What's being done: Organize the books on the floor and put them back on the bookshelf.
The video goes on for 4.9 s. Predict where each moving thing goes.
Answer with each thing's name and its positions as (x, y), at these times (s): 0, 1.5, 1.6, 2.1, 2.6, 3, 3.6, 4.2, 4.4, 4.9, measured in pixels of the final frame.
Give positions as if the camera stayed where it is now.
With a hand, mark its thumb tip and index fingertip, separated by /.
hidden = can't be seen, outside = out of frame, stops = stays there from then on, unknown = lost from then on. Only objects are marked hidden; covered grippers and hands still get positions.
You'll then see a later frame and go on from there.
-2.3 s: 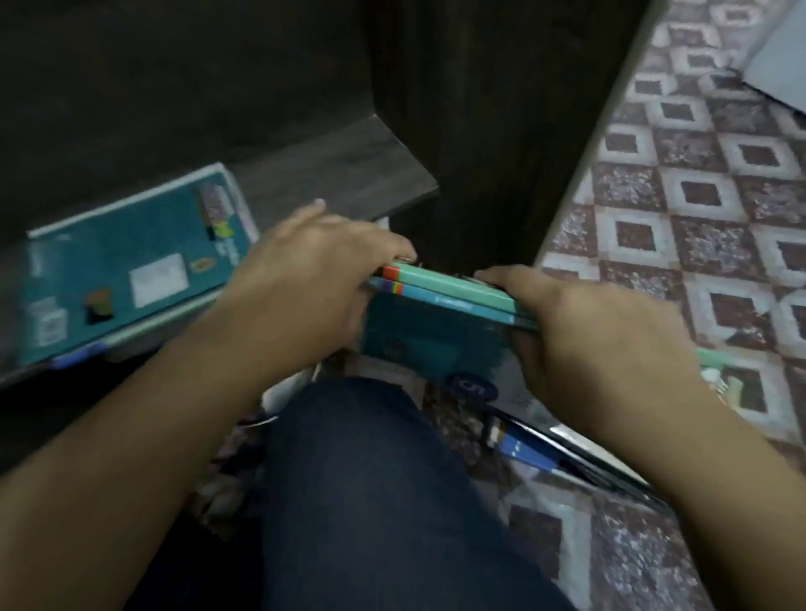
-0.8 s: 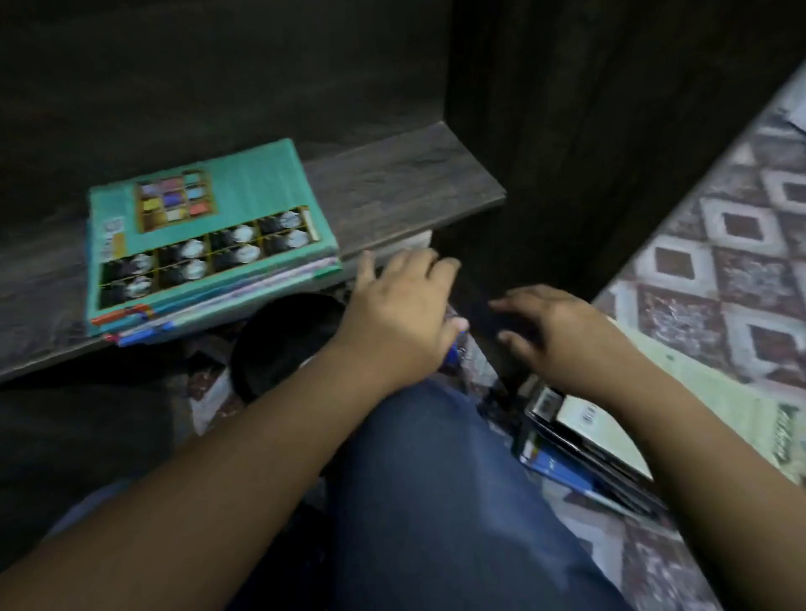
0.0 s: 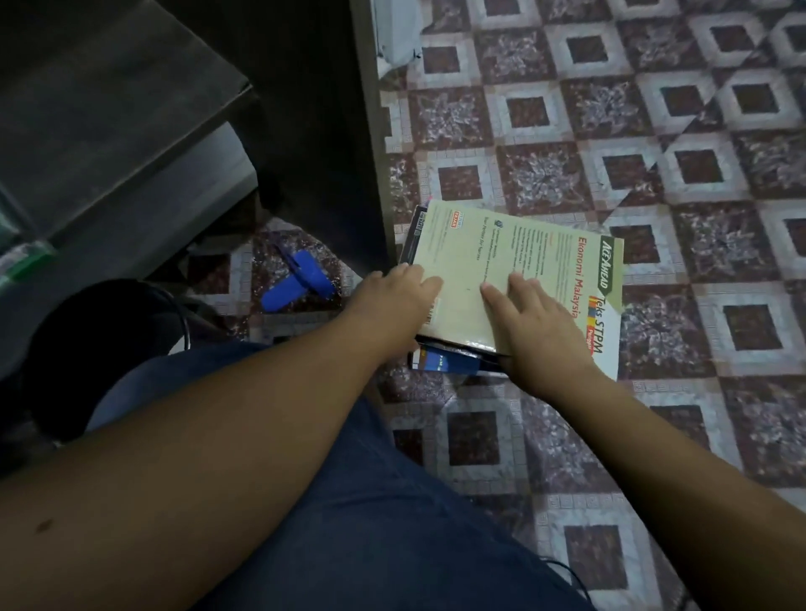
pale green Ekonomi and orange Matematik books: (516, 277) hidden hidden outside outside outside outside outside outside outside
left hand: (414, 332)/(436, 278) outside outside outside outside outside outside outside outside unknown
right hand: (498, 356)/(489, 280) outside outside outside outside outside outside outside outside outside

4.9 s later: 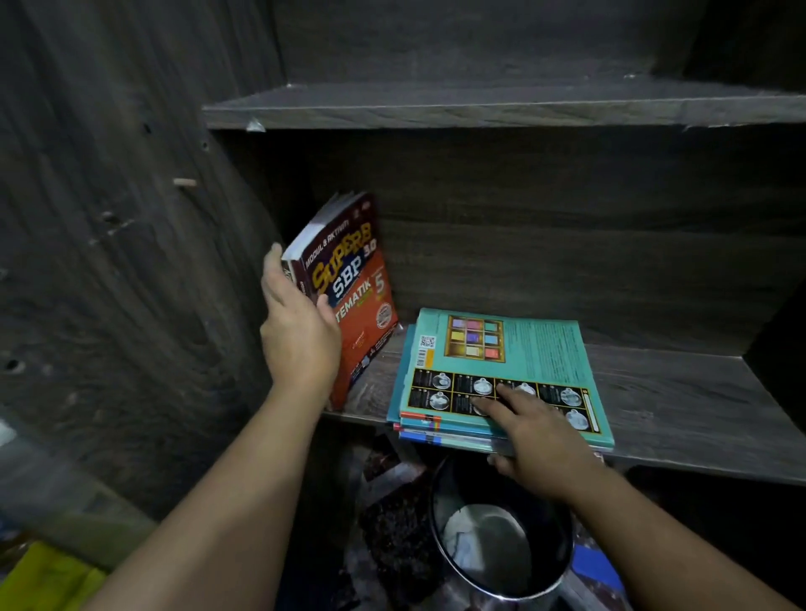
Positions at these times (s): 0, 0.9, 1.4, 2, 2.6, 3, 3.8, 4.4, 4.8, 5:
green and teal PBD Plus workbooks: (501, 369) (501, 369) (504, 365) (461, 330) (340, 285) (329, 286) (320, 300) stops
pale green Ekonomi and orange Matematik books: (345, 290) (276, 239) stops
teal Strategi and pink-white workbooks: (447, 435) (447, 435) (447, 435) (447, 435) (447, 435) (447, 435) (447, 435) (491, 374) (456, 355) (445, 305)
left hand: (324, 293)/(276, 249) (475, 398)/(471, 342) (491, 412)/(499, 369) (444, 355)/(439, 334) (330, 333)/(276, 303) (321, 330)/(260, 277) (495, 438)/(491, 397) (482, 420)/(484, 398) (478, 376)/(477, 351) (432, 333)/(421, 315)
right hand: (485, 453)/(471, 389) (541, 449)/(533, 379) (564, 426)/(547, 378) (535, 380)/(538, 339) (502, 451)/(485, 411) (509, 453)/(488, 412) (556, 461)/(534, 400) (566, 424)/(552, 379) (541, 358)/(538, 316) (511, 414)/(502, 376)

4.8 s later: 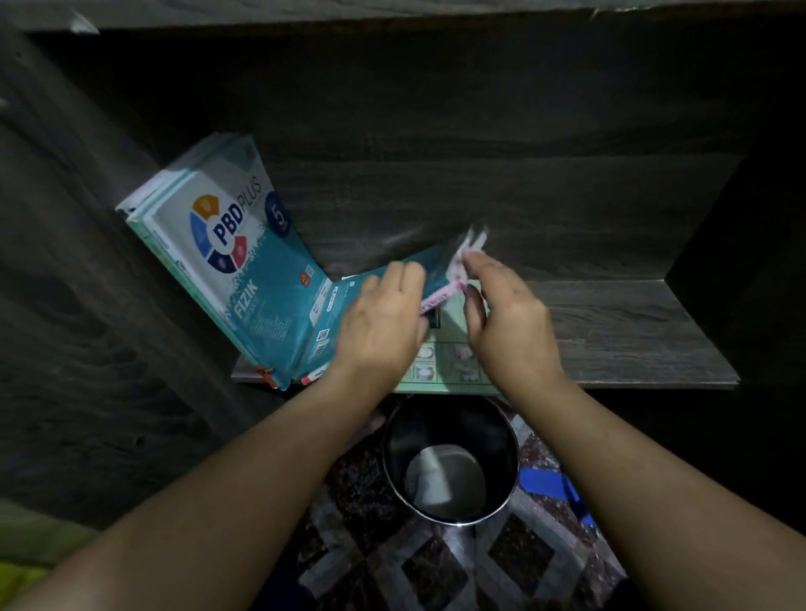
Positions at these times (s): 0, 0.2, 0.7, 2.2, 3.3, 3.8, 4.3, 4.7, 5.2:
teal Strategi and pink-white workbooks: (384, 300) (367, 247) (270, 256) (242, 242) (242, 242) hidden hidden hidden hidden
light green workbook with skyscraper cover: (443, 353) (443, 353) (443, 353) (365, 242) (259, 223) (441, 372) hidden hidden hidden
left hand: (412, 320)/(408, 294) (357, 279)/(341, 260) (236, 260)/(185, 202) (336, 291)/(320, 277) (338, 284)/(287, 218) outside outside outside outside
right hand: (471, 295)/(466, 252) (448, 355)/(439, 319) (440, 400)/(430, 356) (469, 392)/(459, 341) (482, 387)/(473, 348) outside outside outside outside

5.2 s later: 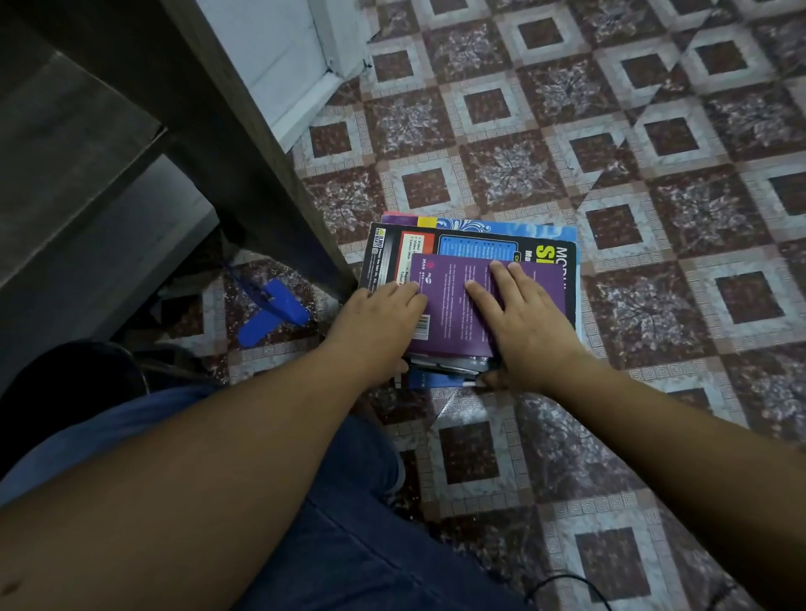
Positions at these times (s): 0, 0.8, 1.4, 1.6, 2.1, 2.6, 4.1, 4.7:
thick purple novel: (469, 306) (460, 280) (446, 258) (424, 238) (415, 242) (420, 274) outside outside
grey paperback: (447, 364) (447, 364) (447, 364) (453, 329) (453, 347) (420, 307) outside (14, 178)
left hand: (414, 355)/(428, 286) (408, 293)/(422, 256) (381, 266)/(375, 237) (369, 262)/(354, 229) (364, 266)/(347, 238) (360, 314)/(379, 283) outside (6, 205)/outside
right hand: (473, 379)/(469, 273) (475, 326)/(477, 265) (461, 292)/(516, 202) (451, 387)/(470, 288) (481, 404)/(463, 319) (450, 309)/(468, 249) (19, 190)/outside (47, 150)/outside

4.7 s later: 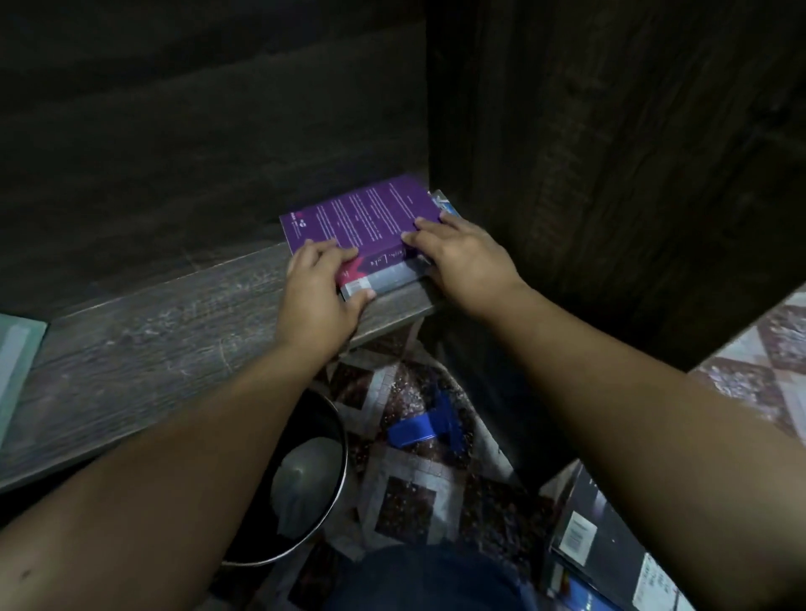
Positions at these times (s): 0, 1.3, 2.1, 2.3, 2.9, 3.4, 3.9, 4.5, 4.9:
grey paperback: (390, 276) (417, 269) stops
black Modul SPM workbooks: (617, 554) (679, 513) (697, 506) (703, 520) (259, 263) (188, 318) (188, 326) (328, 350) (328, 350)
left hand: (374, 291)/(352, 251) (634, 580)/(650, 522) (627, 527)/(647, 514) (697, 514)/(701, 493) (28, 299)/(60, 231) (61, 438)/(97, 377) (145, 460)/(122, 368) (594, 505)/(565, 434) (691, 551)/(677, 500)
right hand: (421, 265)/(403, 226) outside/(711, 554) (768, 599)/(728, 560) outside/(801, 545) (286, 252)/(209, 171) (240, 354)/(172, 339) (265, 395)/(210, 343) (662, 549)/(631, 493) outside/(697, 547)

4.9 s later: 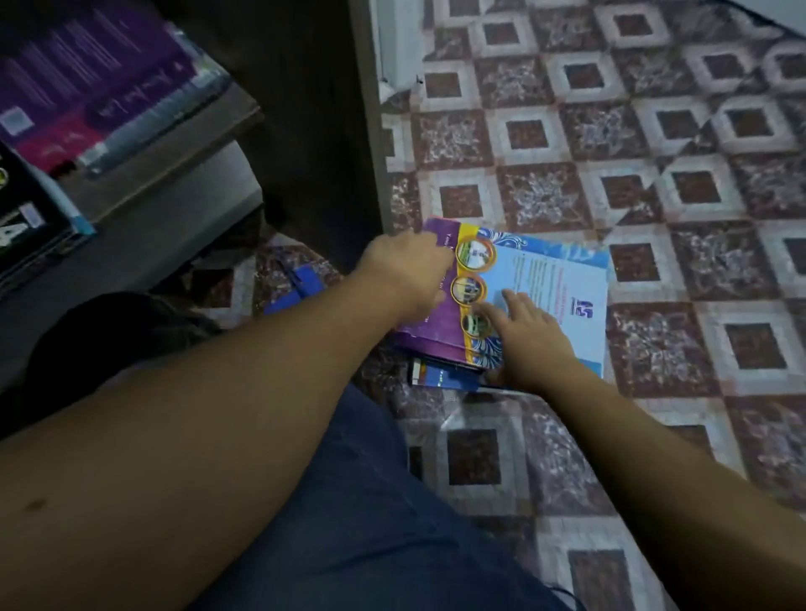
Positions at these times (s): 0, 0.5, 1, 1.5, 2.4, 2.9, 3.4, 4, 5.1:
purple and light blue books: (506, 296) (512, 287) (509, 292) (242, 200) outside (75, 212) stops
pink science books: (487, 316) (487, 316) (487, 316) (487, 316) (487, 316) (487, 316) (487, 316) (501, 301) (519, 282)
left hand: (446, 295)/(443, 265) (421, 334)/(426, 292) (431, 294)/(440, 280) (89, 208)/(126, 169) outside (326, 325)/(327, 282) (392, 217)/(386, 207) (389, 215)/(376, 217) (449, 289)/(441, 265)
right hand: (481, 378)/(481, 301) (488, 337)/(483, 306) (504, 299)/(493, 281) (240, 200)/(166, 142) outside (402, 345)/(398, 328) (456, 371)/(469, 289) (474, 339)/(466, 297) (508, 290)/(516, 270)

